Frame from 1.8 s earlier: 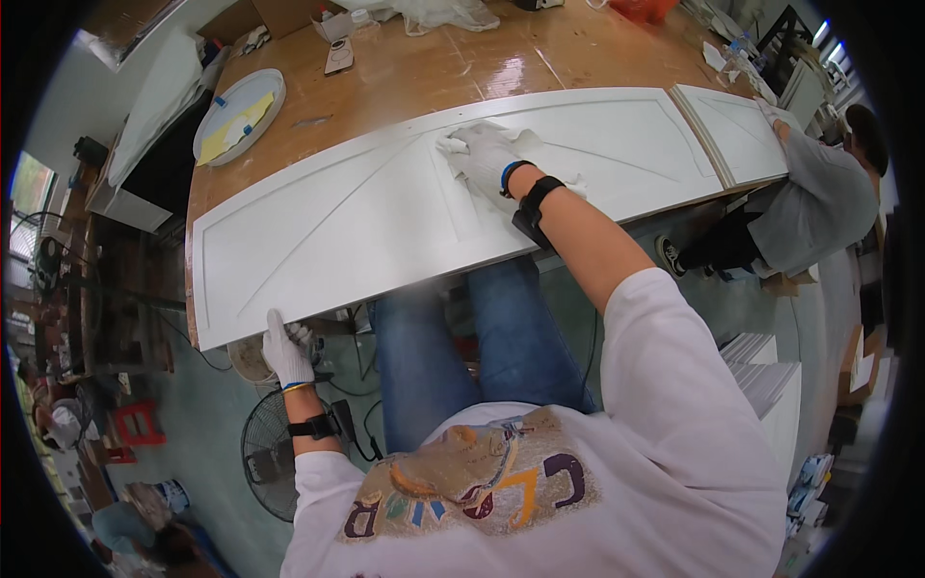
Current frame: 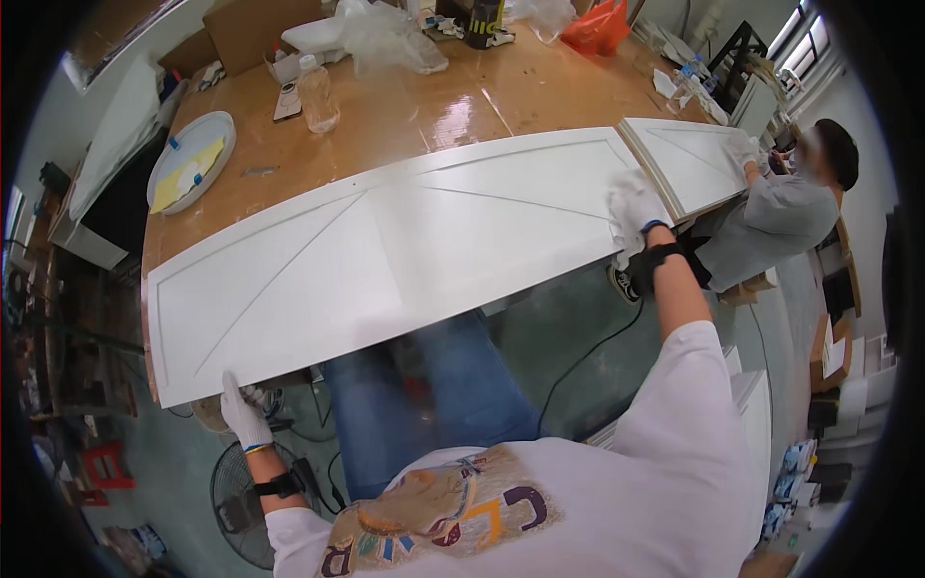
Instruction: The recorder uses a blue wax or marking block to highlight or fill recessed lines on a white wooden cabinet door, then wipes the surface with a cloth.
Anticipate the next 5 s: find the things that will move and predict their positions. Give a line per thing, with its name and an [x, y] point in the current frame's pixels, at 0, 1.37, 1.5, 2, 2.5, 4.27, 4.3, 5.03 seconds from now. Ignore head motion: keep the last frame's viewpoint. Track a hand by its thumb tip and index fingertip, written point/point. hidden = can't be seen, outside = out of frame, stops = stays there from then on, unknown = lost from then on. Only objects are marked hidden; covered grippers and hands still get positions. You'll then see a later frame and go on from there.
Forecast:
white cabinet door panel: [387, 253] [382, 241] [367, 250] [365, 261] [347, 271] [398, 271] [393, 271] [370, 199]
white wiping cloth: [626, 214] [413, 194] [389, 208] [312, 282] [263, 305] [371, 112] stops
left hand: [222, 374]/[235, 391] [232, 379]/[244, 383] [233, 379]/[247, 385] [243, 376]/[254, 376] [242, 374]/[261, 372] [161, 398]/[176, 403] [160, 400]/[176, 407] [103, 477]/[109, 457]
right hand: [624, 188]/[628, 178] [393, 184]/[399, 170] [368, 193]/[375, 174] [274, 287]/[283, 262] [253, 360]/[247, 345] [442, 331]/[439, 345] [444, 343]/[441, 355] [414, 290]/[397, 297]

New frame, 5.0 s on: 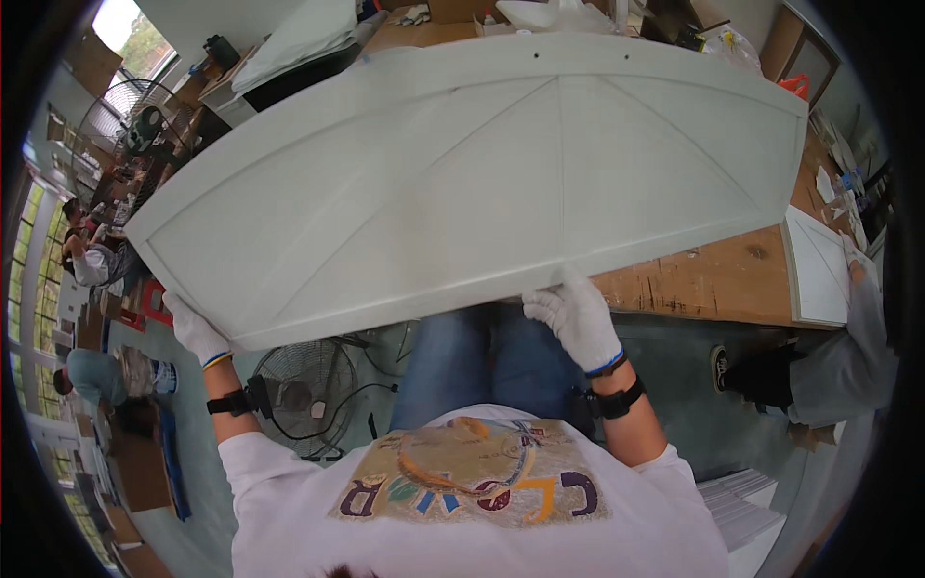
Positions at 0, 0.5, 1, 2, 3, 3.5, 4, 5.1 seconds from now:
white cabinet door panel: [556, 173] [579, 169] [515, 202] [567, 188] [520, 243] [524, 243] [535, 253] [490, 226]
left hand: [170, 293]/[187, 282] [192, 287]/[196, 273] [196, 273]/[187, 271] [162, 305]/[164, 273] [201, 262]/[216, 258] [263, 216]/[267, 236] [274, 248]/[278, 241] [284, 217]/[288, 241]
right hand: [563, 268]/[543, 269] [505, 298]/[506, 301] [438, 348]/[416, 312] [635, 248]/[635, 237] [607, 335]/[595, 327] [602, 325]/[593, 338] [409, 215]/[421, 222] [389, 89]/[390, 80]

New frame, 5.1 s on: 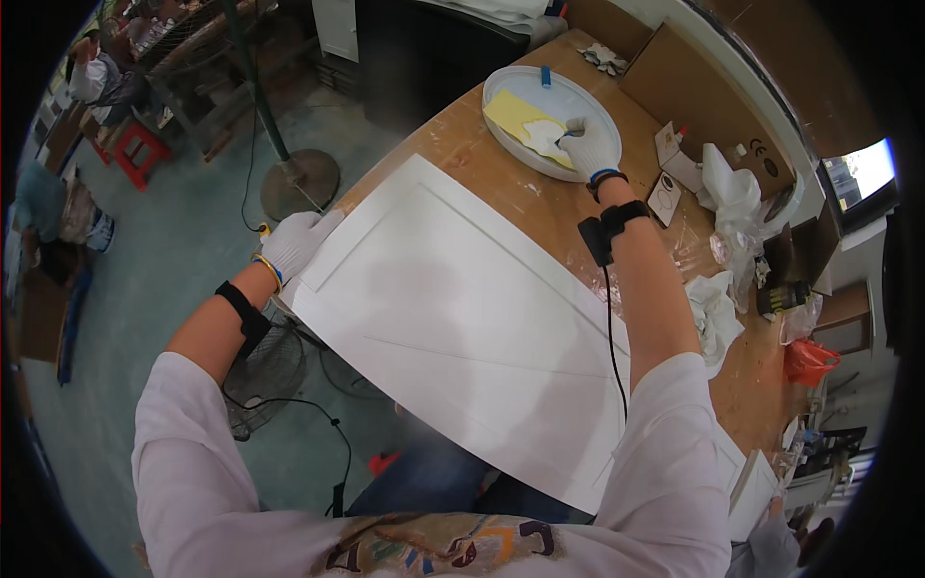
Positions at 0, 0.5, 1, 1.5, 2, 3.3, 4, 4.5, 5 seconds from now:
white cabinet door panel: [585, 405] [576, 394] [573, 399] [566, 401] [560, 404] [553, 400] [554, 401] [551, 401] [548, 406]
small blue marking block: hidden [542, 128] [549, 128] [511, 133] [451, 145] [418, 173] [415, 169] [408, 164] [399, 158]
right hand: [564, 140]/[568, 128] [547, 126]/[550, 118] [555, 121]/[556, 120] [539, 126]/[551, 118] [465, 145]/[464, 131] [433, 170]/[423, 161] [429, 168]/[420, 159] [423, 158]/[414, 153] [414, 159]/[408, 144]

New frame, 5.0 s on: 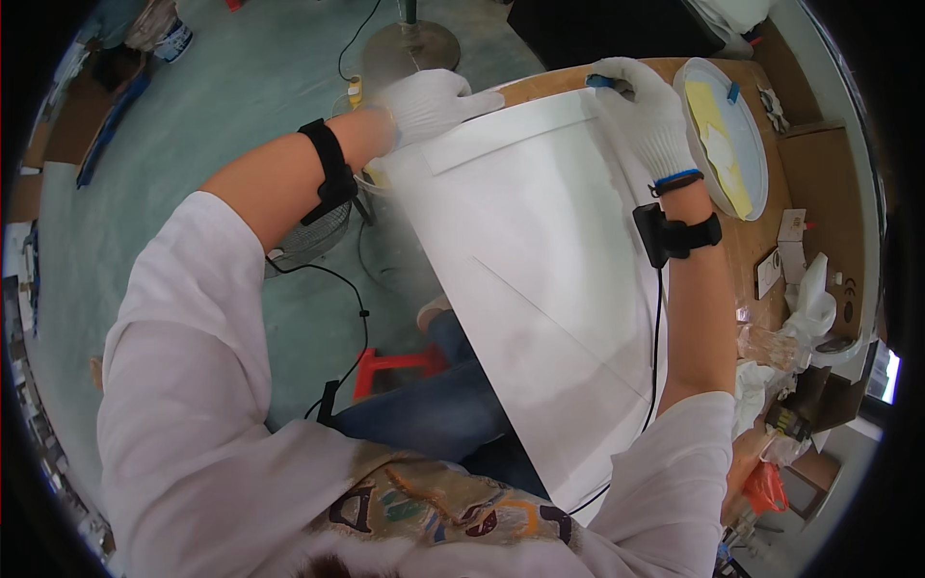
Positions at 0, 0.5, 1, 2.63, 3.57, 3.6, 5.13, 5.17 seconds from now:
white cabinet door panel: [614, 419] [614, 455] [563, 446] [563, 446] [572, 474] [574, 483] [603, 420] [604, 420]
small blue marking block: [598, 81] [656, 257] [411, 143] [414, 192] [466, 483] [469, 487] [586, 543] [585, 544]
left hand: [498, 100]/[455, 116] [502, 94]/[464, 110] [409, 122]/[422, 138] [399, 155]/[415, 163] [420, 142]/[418, 173] [421, 145]/[419, 175] [516, 404]/[508, 412] [515, 404]/[507, 413]
right hand: [603, 89]/[602, 71] [667, 267]/[663, 236] [412, 149]/[410, 125] [418, 190]/[410, 178] [473, 493]/[476, 475] [471, 500]/[477, 482] [583, 545]/[597, 541] [581, 547]/[595, 543]

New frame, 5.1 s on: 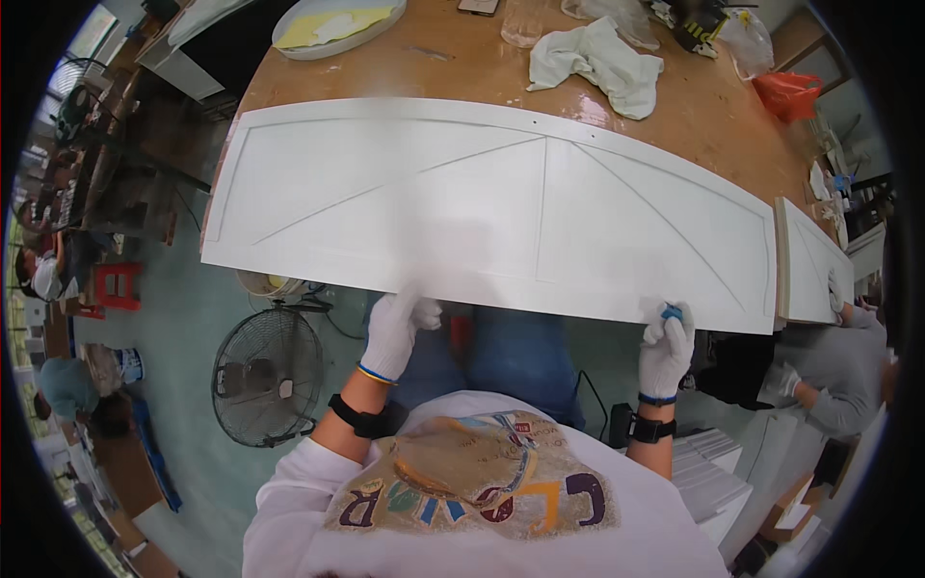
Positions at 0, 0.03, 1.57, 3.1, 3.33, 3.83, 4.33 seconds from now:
white cabinet door panel: [538, 217] [538, 216] [503, 213] [468, 207] [468, 207] [474, 205] [465, 208]
small blue marking block: [671, 312] [671, 313] [747, 265] [717, 173] [726, 177] [724, 173] [730, 190]
left hand: [409, 282]/[424, 294] [409, 283]/[425, 295] [312, 292]/[329, 319] [308, 301]/[321, 300] [309, 300]/[319, 295] [307, 298]/[321, 304] [306, 301]/[319, 308]
right hand: [671, 317]/[679, 299] [671, 320]/[679, 302] [754, 271]/[757, 260] [721, 176]/[719, 170] [728, 179]/[728, 174] [727, 177]/[727, 173] [733, 193]/[734, 186]

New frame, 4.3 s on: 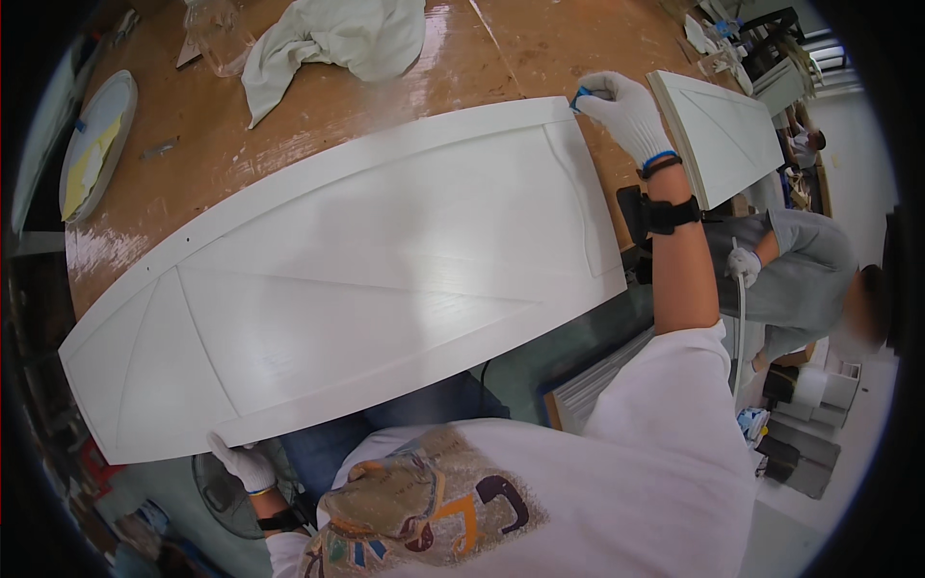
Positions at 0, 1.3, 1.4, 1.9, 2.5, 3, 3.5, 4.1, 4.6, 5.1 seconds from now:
small blue marking block: [581, 97] [566, 112] [570, 113] [558, 124] [564, 135] [566, 147] [566, 142] [566, 137] [561, 133] [568, 146]
right hand: [585, 101]/[585, 89] [564, 117]/[568, 106] [572, 120]/[576, 106] [562, 130]/[561, 112] [568, 140]/[564, 124] [573, 150]/[565, 133] [572, 148]/[565, 131] [574, 141]/[570, 123] [570, 138]/[564, 122] [575, 148]/[569, 133]

